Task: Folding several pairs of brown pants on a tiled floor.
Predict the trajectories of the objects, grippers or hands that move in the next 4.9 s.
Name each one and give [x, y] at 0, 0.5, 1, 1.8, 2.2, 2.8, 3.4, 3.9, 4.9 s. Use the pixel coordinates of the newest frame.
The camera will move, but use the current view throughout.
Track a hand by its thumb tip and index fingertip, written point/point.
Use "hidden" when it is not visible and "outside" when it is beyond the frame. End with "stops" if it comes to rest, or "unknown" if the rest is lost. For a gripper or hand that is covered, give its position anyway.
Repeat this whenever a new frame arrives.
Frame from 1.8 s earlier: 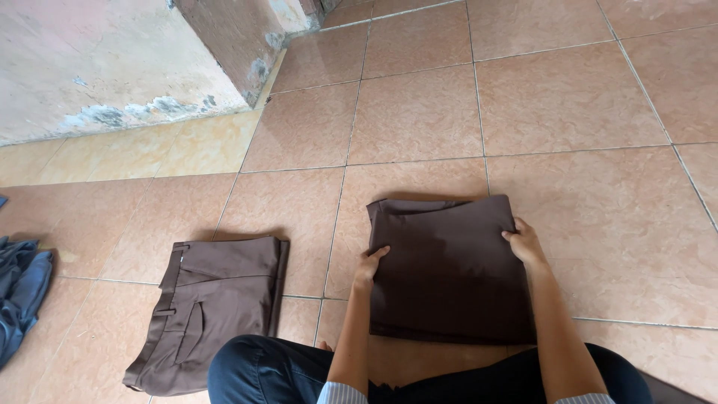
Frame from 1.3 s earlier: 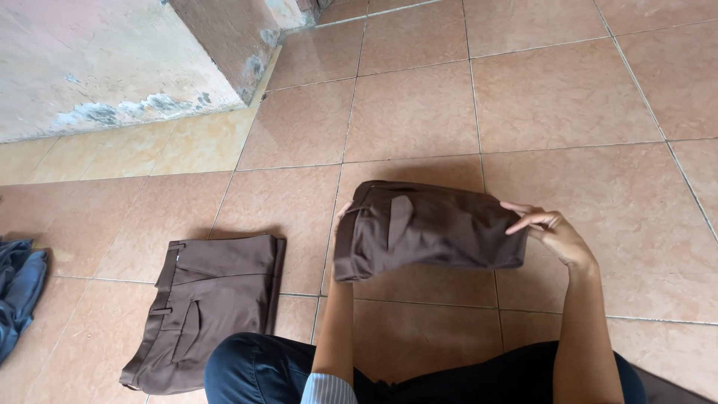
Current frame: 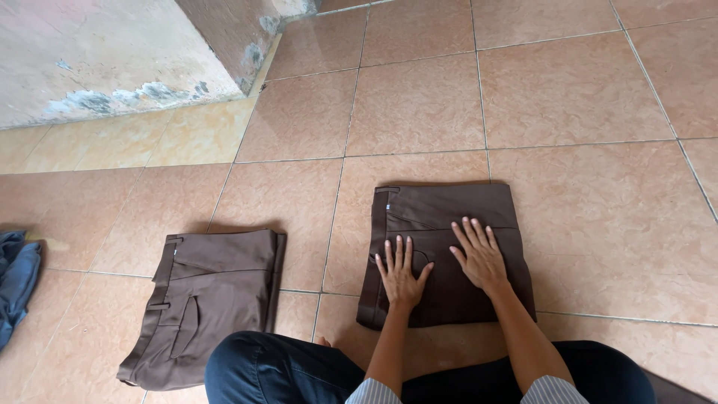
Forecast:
brown pants: [445, 254] [445, 254] [444, 269] [297, 255] [138, 303] [183, 302] stops
left hand: [435, 264]/[410, 240] [392, 268]/[368, 252] [388, 277]/[372, 281] [257, 229]/[247, 218] [125, 285]/[117, 279] [225, 286]/[213, 276] [411, 285]/[416, 257] [414, 310]/[430, 278] [415, 309]/[425, 279]
right hand: [452, 248]/[453, 225] [501, 246]/[525, 233] [500, 284]/[521, 276] [352, 252]/[367, 240] [235, 278]/[244, 260] [313, 298]/[311, 291] [612, 263]/[602, 243] outside outside

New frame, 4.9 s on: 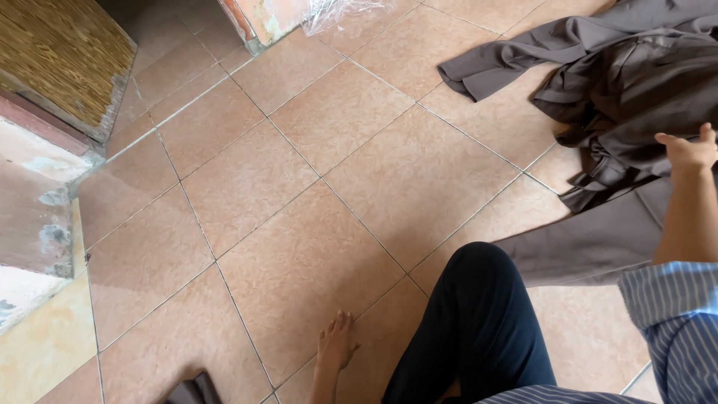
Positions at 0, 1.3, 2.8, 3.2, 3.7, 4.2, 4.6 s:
brown pants: [662, 101] [357, 249] [348, 275] [347, 271] [349, 272] [343, 280] [343, 273]
left hand: [356, 345]/[348, 313] [343, 323]/[337, 308] [356, 346]/[359, 321] [314, 330]/[326, 325] [325, 364]/[335, 336] [263, 295]/[274, 303] [300, 292]/[302, 303]
right hand: [672, 122]/[698, 116] [341, 310]/[340, 312] [367, 241]/[368, 250] [366, 235]/[373, 236] [352, 244]/[364, 240] [361, 239]/[376, 222] [327, 308]/[317, 303]

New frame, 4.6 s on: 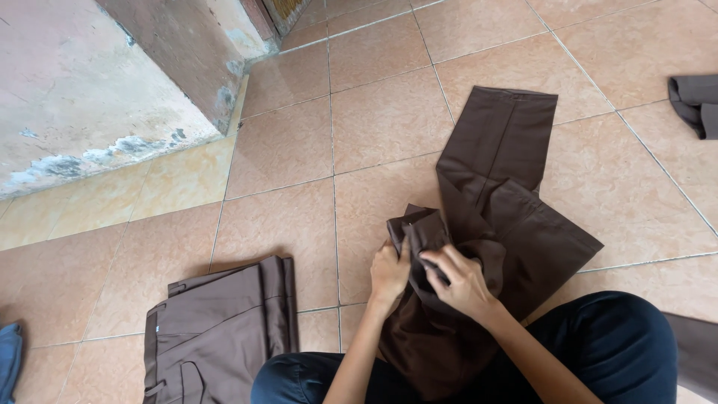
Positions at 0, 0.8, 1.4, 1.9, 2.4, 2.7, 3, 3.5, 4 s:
brown pants: [471, 241] [447, 260] [400, 275] [380, 280] [390, 284] [401, 277] [397, 279] [397, 286] [410, 266]
left hand: [407, 240]/[400, 250] [315, 211]/[318, 226] [197, 243]/[206, 231] [173, 263]/[181, 250] [175, 267]/[184, 254] [199, 255]/[208, 243] [203, 253]/[214, 243] [229, 234]/[242, 232] [211, 241]/[225, 230]
right hand: [428, 265]/[422, 256] [457, 271]/[452, 248] [444, 278]/[436, 280] [454, 280]/[453, 279] [484, 272]/[482, 267] [488, 263]/[477, 236] [411, 314]/[414, 278] [438, 298]/[435, 288] [465, 238]/[466, 228]

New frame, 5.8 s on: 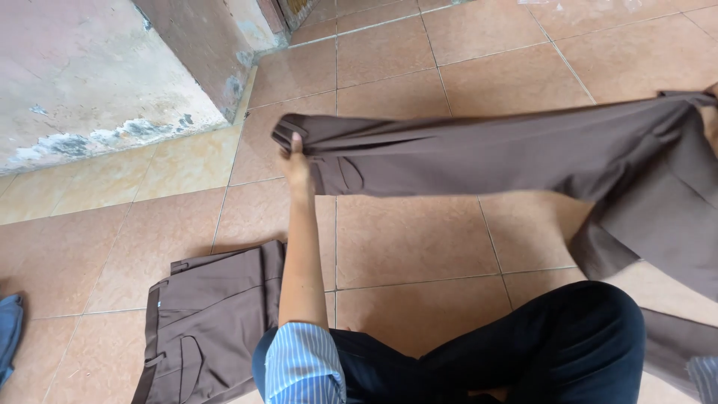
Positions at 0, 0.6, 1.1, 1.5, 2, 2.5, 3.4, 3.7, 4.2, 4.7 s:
brown pants: [505, 155] [436, 217] [437, 222] [437, 222] [409, 226] [405, 223] [405, 223] [465, 222] [457, 232] [462, 233]
left hand: [294, 139]/[294, 140] [292, 269]/[293, 278] [387, 240]/[364, 229] [438, 263]/[424, 248] [435, 260]/[425, 245] [437, 260]/[429, 253] [440, 265]/[430, 255] [441, 265]/[432, 245] stops

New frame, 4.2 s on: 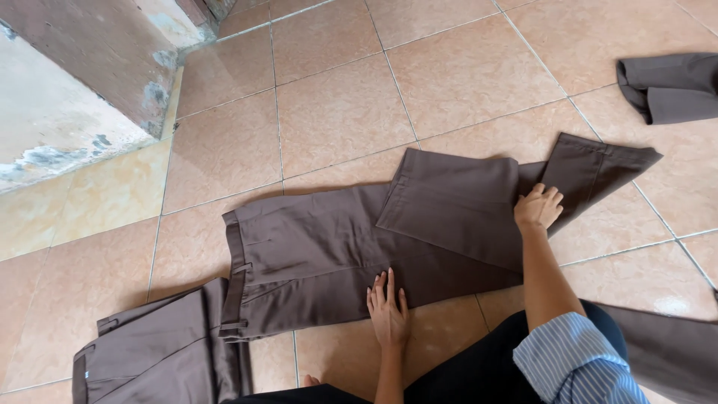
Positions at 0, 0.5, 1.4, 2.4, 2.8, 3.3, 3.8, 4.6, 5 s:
brown pants: [421, 241] [428, 238] [435, 241] [444, 240] stops
left hand: [402, 290]/[390, 269] [401, 290]/[389, 272] [420, 295]/[389, 273] [406, 304]/[388, 273] [410, 304]/[387, 274] [412, 304]/[380, 274] [408, 298]/[373, 278] [337, 283]/[303, 266] [299, 279]/[267, 275]
right hand: [527, 197]/[538, 191] [615, 221]/[651, 216] [456, 267]/[442, 248] [655, 247]/[680, 248] [670, 254]/outside [667, 234]/[716, 233] [488, 244]/[507, 234] [477, 250]/[498, 211] [474, 252]/[495, 213]

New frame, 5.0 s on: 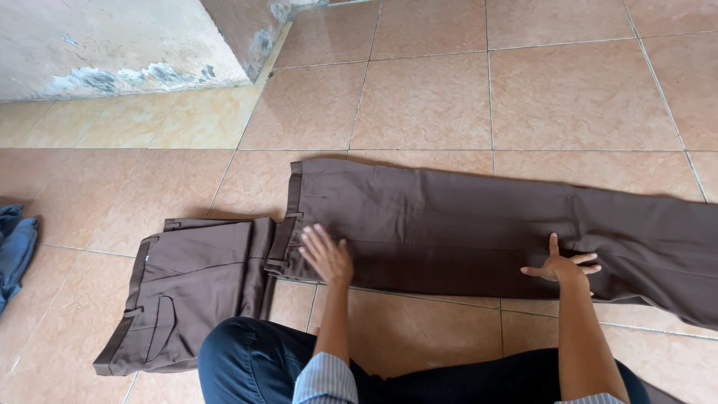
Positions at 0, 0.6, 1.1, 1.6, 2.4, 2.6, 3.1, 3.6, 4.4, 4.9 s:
brown pants: [488, 238] [488, 238] [489, 240] [500, 241] [507, 243] [513, 242] [503, 243] [484, 239] stops
left hand: [344, 241]/[317, 227] [331, 255]/[307, 242] [288, 252]/[294, 260] [416, 251]/[393, 239] [356, 203]/[363, 220] [368, 210]/[372, 228] [363, 210]/[354, 206] [345, 222]/[317, 221] [420, 276]/[401, 252] [415, 278]/[395, 251]
right hand: [522, 270]/[557, 237] [521, 269]/[557, 237] [528, 270]/[577, 242] [415, 266]/[425, 228] [497, 231]/[485, 232] [499, 232]/[486, 230] [404, 291]/[400, 258] [426, 304]/[422, 274] [509, 242]/[515, 217] [649, 306]/[670, 279]

